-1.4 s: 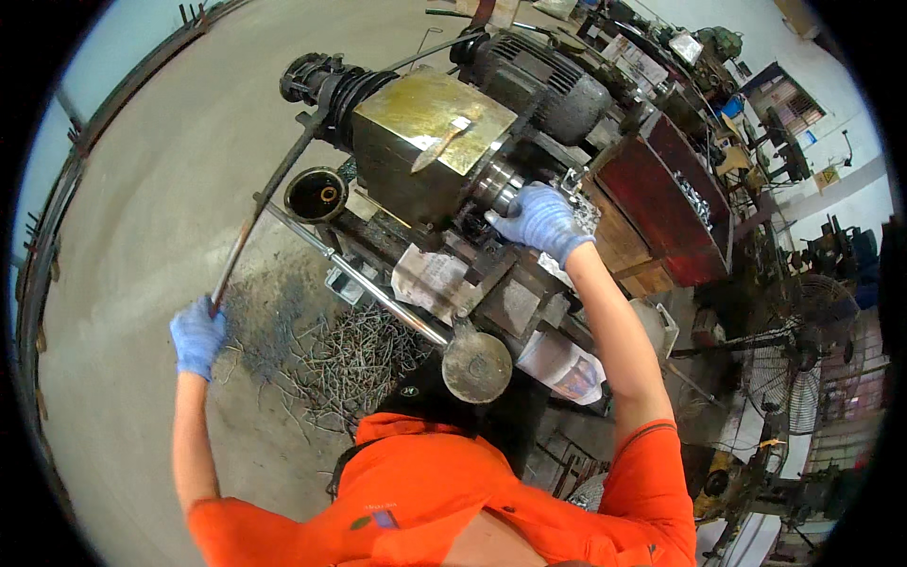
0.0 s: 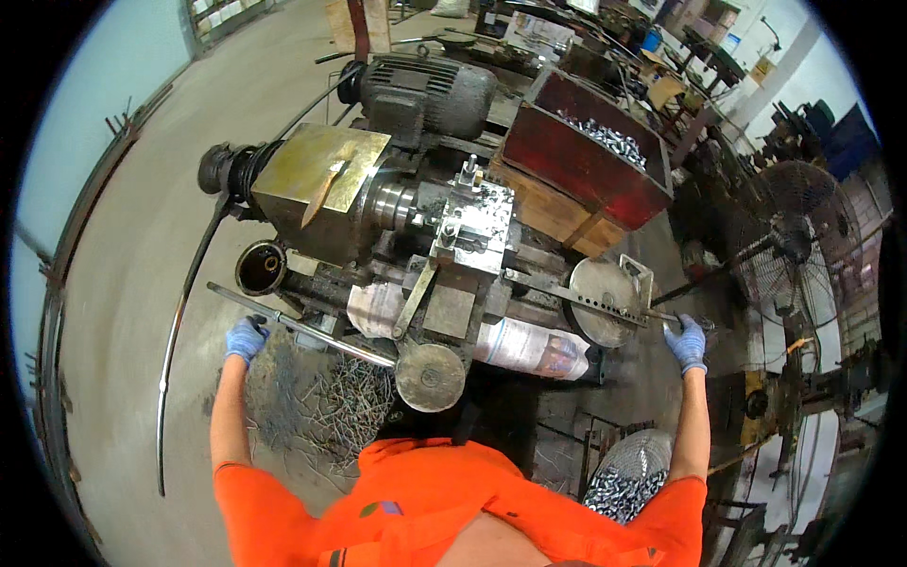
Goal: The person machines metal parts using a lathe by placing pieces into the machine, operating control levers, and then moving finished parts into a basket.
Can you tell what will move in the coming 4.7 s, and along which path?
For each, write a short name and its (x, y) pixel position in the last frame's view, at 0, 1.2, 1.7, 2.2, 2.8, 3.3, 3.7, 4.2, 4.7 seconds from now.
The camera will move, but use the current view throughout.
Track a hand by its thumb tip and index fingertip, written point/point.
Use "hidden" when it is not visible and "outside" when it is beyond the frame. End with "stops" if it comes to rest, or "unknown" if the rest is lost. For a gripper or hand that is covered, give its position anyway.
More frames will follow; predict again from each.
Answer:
steel cross-slide lever with round hub: (312, 332) (310, 331) (308, 329) (308, 330) (309, 330) (306, 331) (298, 327) (293, 326) (290, 325)
steel carriage feed lever: (680, 320) (653, 408) (653, 408) (651, 409) (650, 408) (648, 409) (639, 413) (636, 422) (634, 423)
lathe carriage with shiny tool block: (476, 224) (472, 221) (471, 219) (471, 219) (472, 217) (467, 220) (457, 217) (451, 215) (447, 217)
left hand: (267, 328)/(262, 319) (289, 272)/(279, 273) (289, 272)/(280, 272) (288, 272)/(279, 272) (288, 271)/(279, 272) (287, 273)/(278, 274) (283, 273)/(275, 272) stops
right hand: (666, 327)/(679, 316) (663, 479)/(670, 482) (662, 482)/(671, 485) (662, 481)/(668, 485) (659, 482)/(668, 482) (655, 482)/(666, 483) (651, 489)/(668, 485) (648, 490)/(656, 497) (648, 491)/(652, 501)

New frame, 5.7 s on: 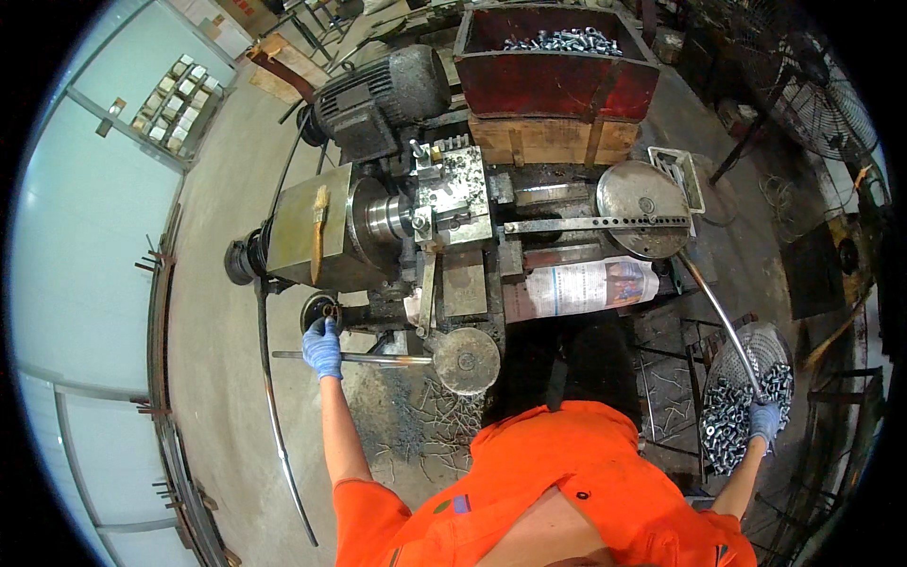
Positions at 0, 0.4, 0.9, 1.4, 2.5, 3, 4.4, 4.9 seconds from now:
long curved steel chuck lever: (269, 394) (269, 394) (269, 394) (269, 394) (269, 394) (269, 394) (297, 387) (285, 396)
steel carriage feed lever: (727, 326) (728, 324) (747, 287) (725, 192) (737, 195) stops
lathe carriage with shiny tool block: (453, 196) (456, 195) (456, 204) (493, 192) (462, 192) stops
small steel fitting: hidden hidden hidden hidden (402, 216) (402, 216) (402, 213) (451, 136)
left hand: (330, 318)/(326, 320) (330, 319)/(326, 320) (332, 325)/(330, 327) (310, 348)/(314, 344) (391, 364)/(385, 364) (387, 378)/(385, 379) (315, 403)/(301, 406) (298, 384)/(276, 379)
right hand: (756, 402)/(765, 406) (753, 398)/(764, 399) (747, 288)/(759, 282) (712, 211)/(729, 193) (454, 227)/(456, 239) (461, 224)/(457, 242) (394, 238)/(420, 213) (447, 142)/(464, 127)

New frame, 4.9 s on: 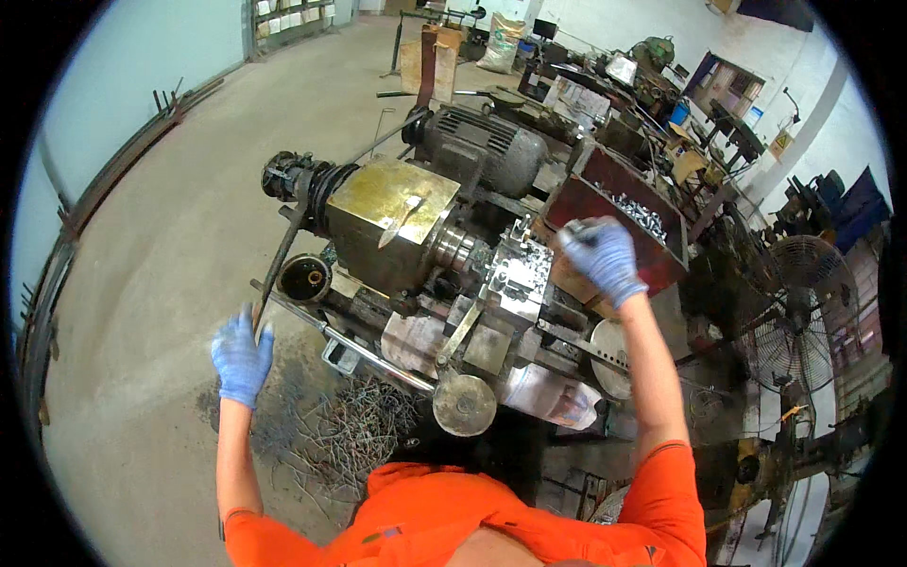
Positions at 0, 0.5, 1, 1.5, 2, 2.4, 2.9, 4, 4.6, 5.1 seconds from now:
long curved steel chuck lever: (258, 326) (263, 326) (263, 326) (263, 326) (263, 326) (263, 326) (263, 326) (263, 326) (263, 326) (281, 293)
wooden-handled brush: (401, 221) (405, 214) (394, 223) (480, 271) (408, 218) stops
small steel fitting: (570, 234) (595, 342) (598, 393) (610, 409) (626, 420) (674, 477) hidden hidden hidden hidden
small steel fitting: hidden hidden hidden hidden hidden hidden hidden hidden (508, 360) (482, 287)
left hand: (271, 323)/(250, 301) (406, 236)/(399, 213) (387, 241)/(382, 227) (476, 283)/(471, 277) (406, 235)/(401, 219) (334, 233)/(323, 218) (363, 302)/(349, 318) (521, 375)/(519, 359) (519, 350)/(530, 332) (303, 309)/(298, 280)
right hand: (565, 236)/(576, 234) (586, 339)/(597, 326) (588, 387)/(594, 380) (602, 405)/(606, 398) (617, 417)/(623, 414) (669, 473)/(667, 481) (600, 516)/(605, 525) (504, 417)/(516, 396) (507, 397)/(514, 379) (477, 295)/(493, 287)

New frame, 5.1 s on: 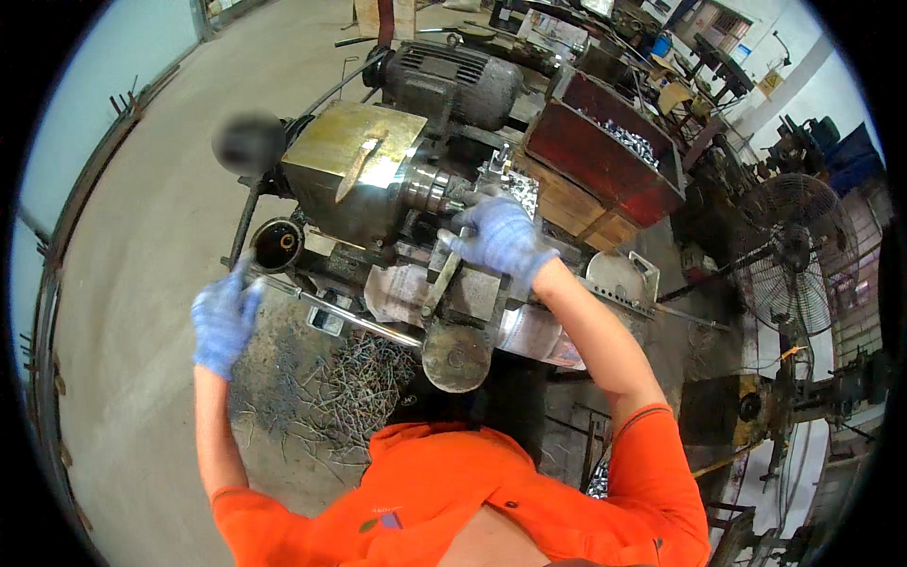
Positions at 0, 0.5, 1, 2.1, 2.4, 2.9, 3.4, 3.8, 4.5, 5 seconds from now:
long curved steel chuck lever: (232, 276) (228, 305) (223, 312) (193, 302) stops
steel carriage feed lever: (692, 318) (692, 318) (692, 318) (692, 318) (692, 318) (692, 318) (679, 378) (654, 400) stops
lathe carriage with shiny tool block: (514, 196) (514, 196) (514, 196) (514, 196) (514, 196) (494, 214) (486, 208) (483, 209) (484, 206) (485, 202)
small steel fitting: (459, 227) (457, 198) (453, 195) (445, 198) (445, 198) (445, 198) hidden hidden hidden hidden
left hand: (266, 285)/(257, 254) (236, 335)/(221, 321) (231, 361)/(215, 347) (286, 310)/(276, 304) (309, 322)/(301, 318) (256, 289)/(252, 288) (312, 258)/(297, 270) (308, 255)/(298, 256) stops
right hand: (451, 238)/(469, 227) (438, 222)/(461, 211) (432, 217)/(449, 205) (543, 212)/(554, 205) (644, 287)/(651, 284) (676, 326)/(691, 310) (668, 381)/(682, 377) (664, 472)/(673, 473) (660, 472)/(667, 476) (659, 471)/(666, 475)

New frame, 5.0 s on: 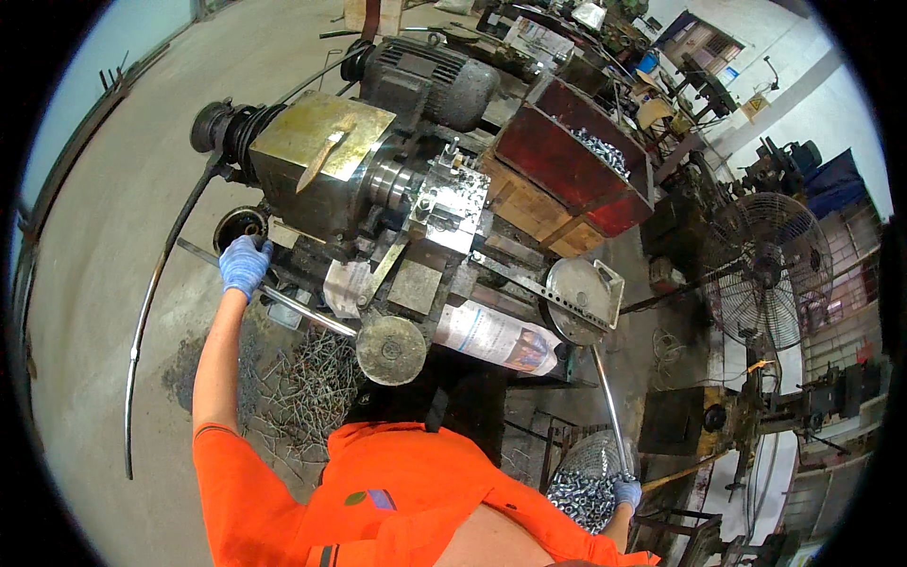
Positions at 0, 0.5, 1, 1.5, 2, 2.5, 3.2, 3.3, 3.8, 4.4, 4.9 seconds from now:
steel carriage feed lever: (611, 408) (610, 409) (608, 409) (608, 410) (607, 409) (605, 413) (603, 420) (601, 421) (600, 421) (614, 413) (644, 322)
lathe carriage with shiny tool block: (449, 203) (448, 205) (448, 205) (449, 205) (449, 205) (442, 205) (437, 205) (438, 205) (435, 205) (428, 206) (440, 212)
right hand: (618, 479)/(625, 483) (615, 480)/(625, 484) (614, 482)/(625, 484) (613, 486)/(624, 487) (610, 488)/(623, 488) (609, 485)/(619, 491) (603, 488)/(613, 494) (602, 488)/(613, 494) (598, 490)/(608, 494) (615, 428)/(629, 426) (621, 325)/(640, 318)

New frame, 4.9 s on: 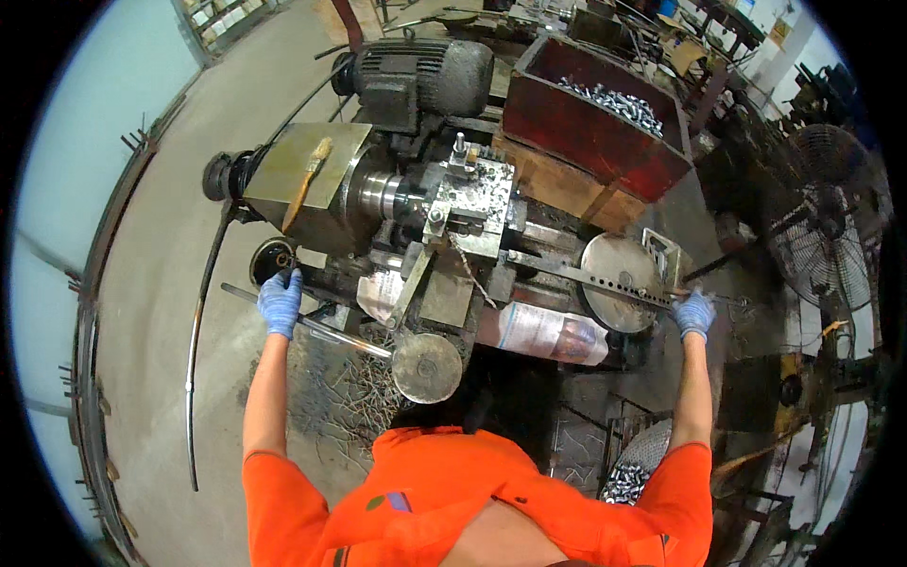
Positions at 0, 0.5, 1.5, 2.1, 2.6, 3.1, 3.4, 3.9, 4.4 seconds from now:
long curly metal shaving: (472, 275) (472, 275) hidden hidden hidden hidden (487, 368) (512, 365) hidden
left hand: (298, 270)/(293, 273) (298, 267)/(294, 269) (331, 319)/(320, 321) (345, 326)/(337, 323) (339, 327)/(330, 326) (330, 334)/(323, 333) (324, 343)/(320, 342) (311, 361)/(311, 357) (308, 352)/(309, 349)
right hand: (680, 301)/(701, 291) (490, 342)/(503, 324) (434, 239)/(444, 217) (442, 248)/(450, 220) (436, 268)/(437, 245) (501, 329)/(504, 324) (491, 385)/(504, 380) (523, 389)/(537, 388) (611, 412)/(621, 411)

